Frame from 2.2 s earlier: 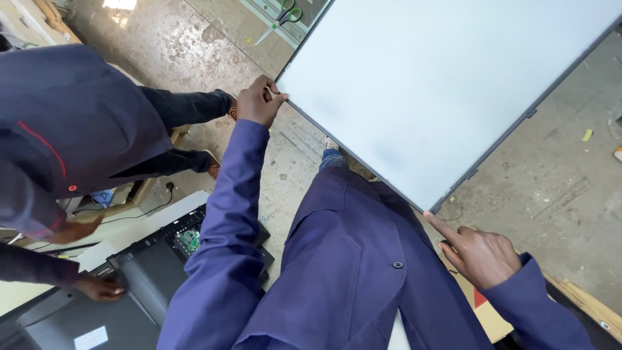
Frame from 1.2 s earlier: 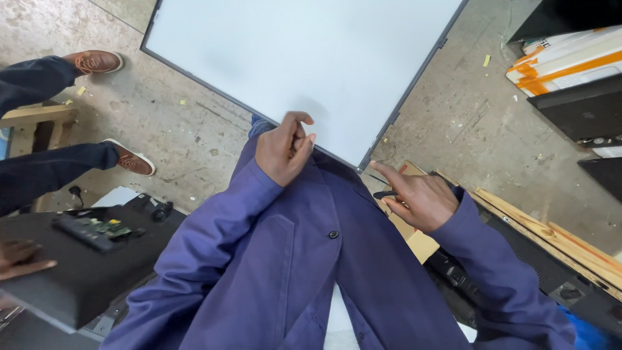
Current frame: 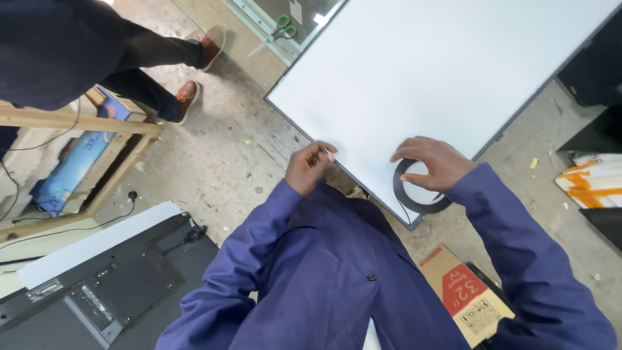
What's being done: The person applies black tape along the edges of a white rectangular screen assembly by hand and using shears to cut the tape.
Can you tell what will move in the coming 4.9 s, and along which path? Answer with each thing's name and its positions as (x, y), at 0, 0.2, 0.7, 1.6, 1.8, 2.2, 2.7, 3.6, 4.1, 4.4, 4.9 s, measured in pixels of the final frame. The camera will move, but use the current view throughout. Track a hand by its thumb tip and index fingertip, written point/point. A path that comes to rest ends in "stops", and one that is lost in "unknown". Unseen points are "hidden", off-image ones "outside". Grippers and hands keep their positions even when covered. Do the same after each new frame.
green and black scissors: (274, 36) (274, 36) (274, 36) (366, 275) (389, 272) (390, 280) (399, 283) (415, 251) (414, 245) stops
left hand: (329, 156)/(334, 151) (255, 82)/(262, 78) (253, 53)/(249, 52) (361, 237)/(354, 235) (384, 237)/(381, 234) (395, 244)/(390, 238) (413, 217)/(412, 214) (413, 220)/(411, 217) (412, 221)/(410, 217) (414, 220)/(411, 217) (415, 216)/(412, 214)
right hand: (402, 176)/(395, 162) (402, 166)/(394, 152) (399, 206)/(405, 191) (367, 281)/(362, 269) (387, 284)/(385, 269) (380, 297)/(383, 270) (377, 290)/(389, 277) (397, 271)/(418, 260) (398, 261)/(419, 250) (396, 259)/(417, 252) (398, 260)/(416, 255)

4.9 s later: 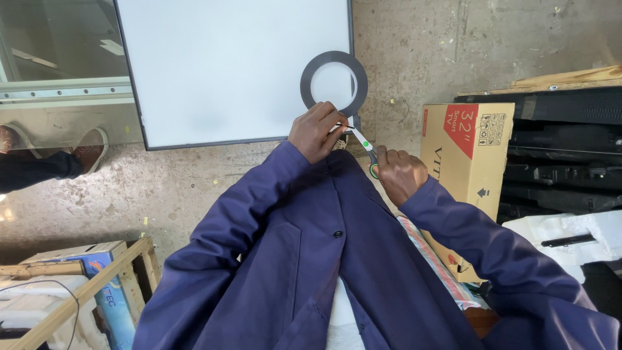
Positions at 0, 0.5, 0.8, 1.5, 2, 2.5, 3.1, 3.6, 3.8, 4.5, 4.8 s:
white rectangular screen assembly: (238, 60) (238, 60) (238, 60) (241, 52) (257, 13) outside outside outside outside (313, 3) (306, 7)
green and black scissors: (366, 145) (399, 136) (377, 123) (376, 115) (432, 87) outside outside (463, 69) (469, 65) (492, 71) (509, 21)
left hand: (346, 125)/(344, 125) (341, 124)/(340, 122) (327, 127)/(330, 117) (174, 127)/(147, 119) (183, 145)/(180, 136) (232, 154)/(228, 140) (282, 158)/(277, 148) (345, 159)/(340, 156) (308, 140)/(305, 147) outside outside
right hand: (376, 166)/(384, 150) (394, 156)/(405, 140) (355, 137)/(369, 125) (358, 128)/(367, 117) (406, 96)/(416, 90) (408, 25)/(417, 9) outside (471, 53)/(462, 57) (473, 49)/(465, 53) (487, 49)/(473, 63) (488, 10)/(488, 25)

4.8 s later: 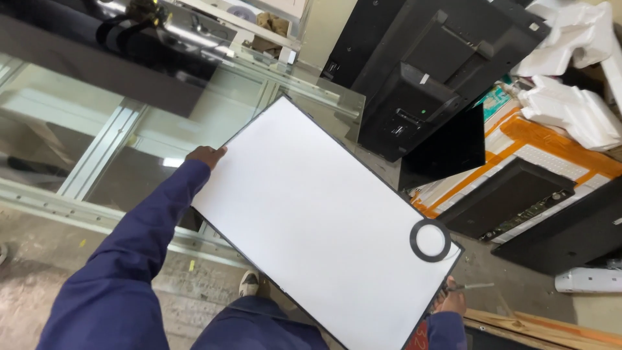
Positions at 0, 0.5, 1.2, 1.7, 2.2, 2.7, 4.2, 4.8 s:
white rectangular screen assembly: (324, 219) (275, 230) (265, 230) (266, 235) (271, 231) stops
roll of black tape: (430, 240) (430, 240) (430, 240) (430, 240) (430, 240) (430, 240) (430, 240) (346, 147)
green and black scissors: (462, 287) (419, 180) (399, 136) (292, 123) (292, 246) outside (318, 309) (316, 309)
left hand: (227, 147)/(214, 159) (136, 256)/(132, 264) (145, 308)/(125, 310) (150, 324)/(131, 321) (184, 314)/(171, 303) outside (293, 328)/(283, 315) (272, 348)/(268, 343)
right hand: (449, 276)/(448, 283) (405, 183)/(408, 184) (385, 144)/(393, 139) (286, 132)/(296, 123) (299, 263)/(292, 243) outside/(334, 343) (331, 315)/(328, 305) (341, 167)/(344, 159)

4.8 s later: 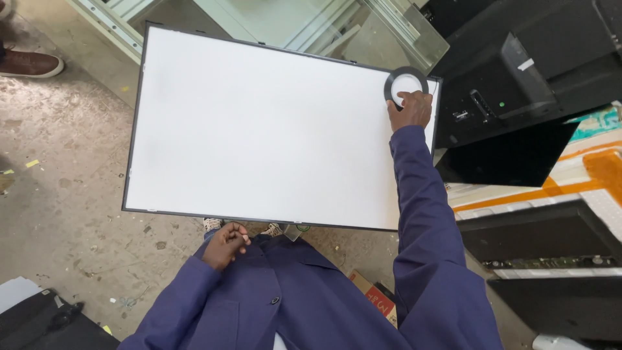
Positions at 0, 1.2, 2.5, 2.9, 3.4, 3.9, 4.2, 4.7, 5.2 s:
roll of black tape: (406, 88) (248, 221) (122, 249) (125, 241) (124, 234) (127, 235) (128, 235) (134, 235) (134, 234)
left hand: (246, 238)/(246, 233) (224, 230)/(233, 227) (118, 241)/(128, 237) (111, 229)/(118, 222) (102, 214)/(107, 206) (110, 214)/(114, 209) (117, 212)/(118, 210) (126, 211)/(124, 211) (122, 208)/(124, 210)
right hand: (392, 102)/(400, 95) (287, 228)/(270, 220) (130, 242)/(123, 238) (118, 232)/(120, 229) (125, 208)/(123, 212) stops

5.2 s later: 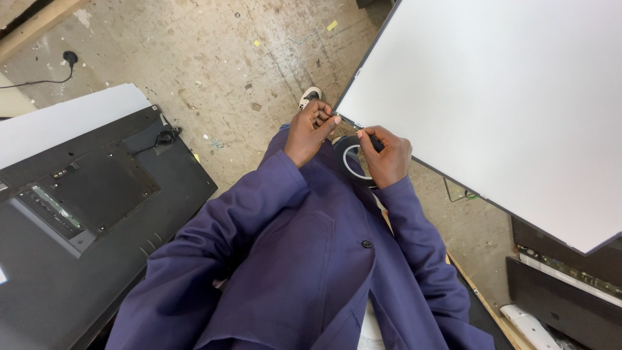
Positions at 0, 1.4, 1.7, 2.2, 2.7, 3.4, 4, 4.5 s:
left hand: (336, 116)/(330, 114) (335, 115)/(335, 115) (336, 117)/(335, 115) (336, 115)/(335, 115) (338, 118)/(335, 116) (337, 115)/(337, 115) (342, 119)/(342, 116) (346, 123)/(342, 116)

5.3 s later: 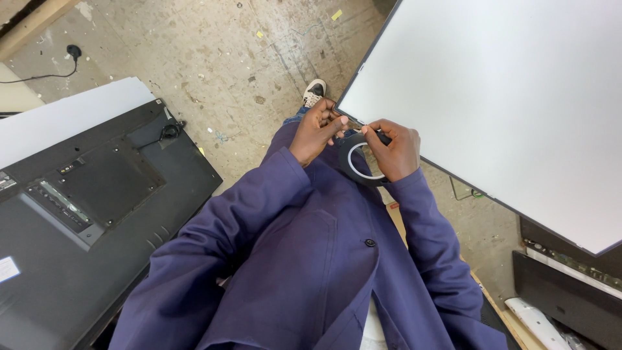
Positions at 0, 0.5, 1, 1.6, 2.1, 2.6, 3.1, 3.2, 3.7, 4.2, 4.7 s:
roll of black tape: (366, 160) (366, 159) (365, 159) (364, 159) (365, 158) (382, 160) hidden hidden hidden hidden hidden
left hand: (345, 117)/(341, 115) (339, 115)/(342, 114) (342, 114)/(344, 115) (338, 112)/(345, 114) (337, 109)/(341, 116) (337, 108)/(341, 114) (334, 106)/(341, 112) (335, 106)/(340, 112) (335, 106)/(339, 112) (337, 103)/(342, 112) (384, 129)/(379, 127)
right hand: (367, 126)/(365, 132) (367, 125)/(365, 131) (367, 123)/(364, 131) (366, 122)/(363, 130) (368, 122)/(364, 128) (391, 150)/(379, 131) (404, 163)/(387, 138) stops

